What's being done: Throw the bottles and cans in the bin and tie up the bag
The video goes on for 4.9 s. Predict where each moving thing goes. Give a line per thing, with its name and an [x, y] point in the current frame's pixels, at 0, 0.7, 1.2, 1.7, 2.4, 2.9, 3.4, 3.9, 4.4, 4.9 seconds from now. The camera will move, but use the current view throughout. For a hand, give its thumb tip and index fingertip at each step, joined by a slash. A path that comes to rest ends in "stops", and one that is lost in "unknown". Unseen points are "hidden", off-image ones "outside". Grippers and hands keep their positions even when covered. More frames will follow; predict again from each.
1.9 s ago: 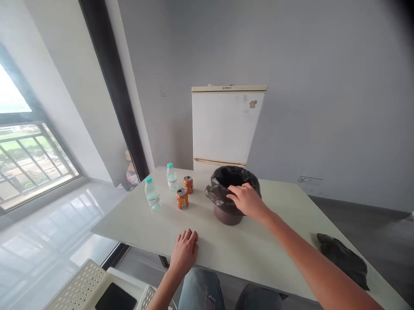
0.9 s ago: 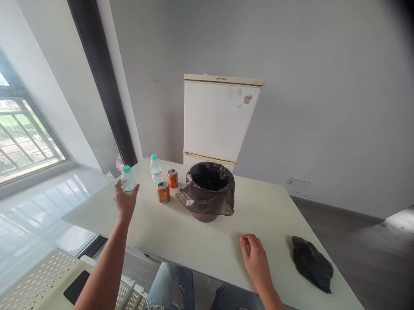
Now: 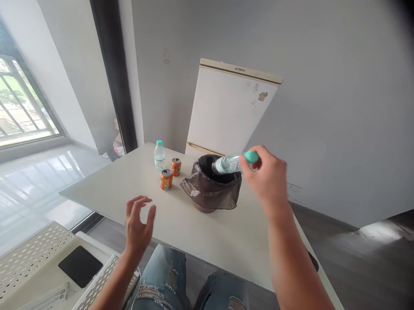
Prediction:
clear plastic bottle with teal cap: [232, 164] [205, 174] stops
clear plastic bottle with teal cap: [160, 157] [161, 153] [180, 128] [220, 159] [210, 174] [208, 166] stops
orange drink can: [166, 180] [166, 180] [166, 180] [166, 180] [166, 180] [170, 179] [218, 154] hidden hidden hidden
orange drink can: [176, 167] [176, 167] [176, 167] [176, 167] [176, 167] [176, 167] [176, 167] [176, 167] [194, 139] [216, 178]
left hand: [152, 205]/[151, 201] [169, 160]/[158, 150] [190, 138]/[178, 122] [225, 165]/[220, 152] [211, 167]/[214, 166] [174, 176]/[166, 166] [214, 153]/[207, 143] [186, 153]/[182, 145] [193, 140]/[188, 132] [197, 159]/[196, 159]
right hand: [243, 155]/[247, 158] [240, 175]/[236, 171] [263, 259]/[259, 258] [264, 262]/[259, 263] stops

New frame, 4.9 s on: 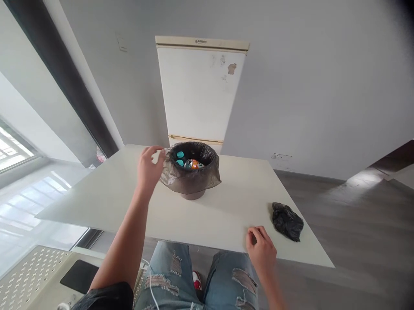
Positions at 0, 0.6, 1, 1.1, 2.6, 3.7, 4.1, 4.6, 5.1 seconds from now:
black plastic trash bag: [192, 169] [191, 170] [194, 155] [198, 155] [197, 154] [199, 150] [202, 154] [202, 156] [202, 158]
left hand: [166, 152]/[168, 152] [166, 161]/[168, 169] [150, 144]/[153, 152] [155, 136]/[160, 139] [173, 143]/[177, 139] [172, 128]/[167, 134] [196, 137]/[201, 139] [209, 148]/[206, 148] [206, 144]/[203, 142]
right hand: [252, 233]/[249, 236] [228, 175]/[218, 183] [247, 158]/[245, 160] [251, 152]/[248, 153] [229, 150]/[225, 150] unknown

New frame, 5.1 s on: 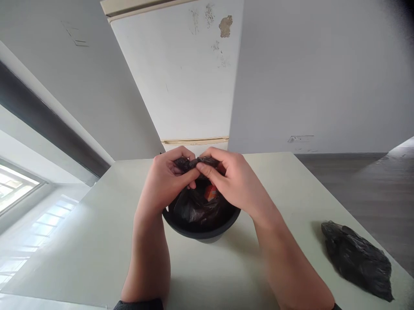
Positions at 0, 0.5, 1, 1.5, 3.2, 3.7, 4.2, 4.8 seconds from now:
black plastic trash bag: [198, 198] [201, 197] [198, 200] [199, 194] hidden [297, 208] [274, 212] [274, 212]
black plastic trash bag: [357, 260] [357, 260] [357, 260] [357, 260] [357, 260] [357, 260] [356, 271] [239, 189]
left hand: [201, 167]/[196, 163] [200, 164]/[206, 167] [201, 160]/[192, 181] [183, 156]/[185, 155] unknown
right hand: [199, 164]/[201, 165] [205, 158]/[207, 155] [194, 182]/[204, 184] [218, 177]/[232, 188] unknown

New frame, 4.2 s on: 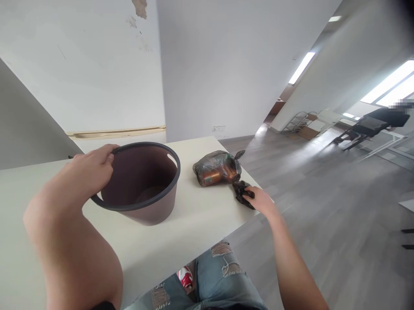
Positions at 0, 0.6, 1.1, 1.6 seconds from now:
black plastic trash bag: [244, 194] [164, 143] [114, 115] [142, 139]
right hand: [244, 195]/[244, 193] [201, 134]/[195, 136] [188, 107]/[196, 126] [189, 107]/[191, 99]

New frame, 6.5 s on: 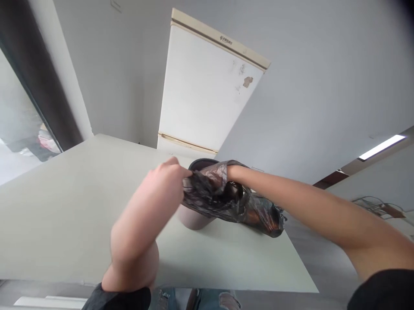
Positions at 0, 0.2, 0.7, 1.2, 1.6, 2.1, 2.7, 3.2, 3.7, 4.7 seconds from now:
small mauve waste bin: [197, 207] [197, 207] [197, 207] [197, 207] [197, 207] [214, 172] [248, 174] [251, 177] stops
black plastic trash bag: [264, 216] [264, 216] [264, 216] [264, 216] [264, 216] [264, 216] [264, 216] [262, 210] [225, 198] [212, 179]
black plastic trash bag: [213, 190] [205, 185] [212, 191] [210, 188] [213, 189] [222, 156] [257, 161] [262, 166] stops
left hand: [182, 183]/[192, 186] [169, 175]/[175, 176] [171, 183]/[176, 184] [177, 182]/[185, 181] [176, 168]/[175, 165] [164, 154]/[160, 164] [171, 161]/[165, 164] [177, 163]/[169, 166] [193, 174]/[184, 179] [198, 186]/[199, 187]

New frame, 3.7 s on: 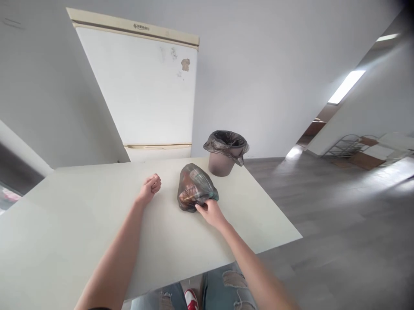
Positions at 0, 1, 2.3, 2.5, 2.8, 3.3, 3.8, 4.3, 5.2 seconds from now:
clear plastic bottle with teal cap: hidden hidden hidden hidden hidden hidden [185, 196] [189, 190] [195, 179]
black plastic trash bag: [197, 188] [180, 175] [177, 179] [178, 179] [176, 180] [172, 184] [171, 185] [172, 188] [179, 191]
left hand: [159, 176]/[154, 183] [168, 186]/[171, 186] [169, 188]/[168, 184] [161, 187]/[164, 187] [153, 183]/[153, 187] [149, 186]/[152, 183] [141, 183]/[138, 172] [146, 183]/[148, 178] [163, 187]/[167, 183]
right hand: [196, 205]/[199, 209] [187, 188]/[184, 185] [197, 178]/[193, 179] [205, 176]/[200, 176] [188, 193]/[182, 192] [185, 191]/[179, 182] [177, 210]/[171, 215] [182, 194]/[179, 192] [224, 175]/[220, 176]

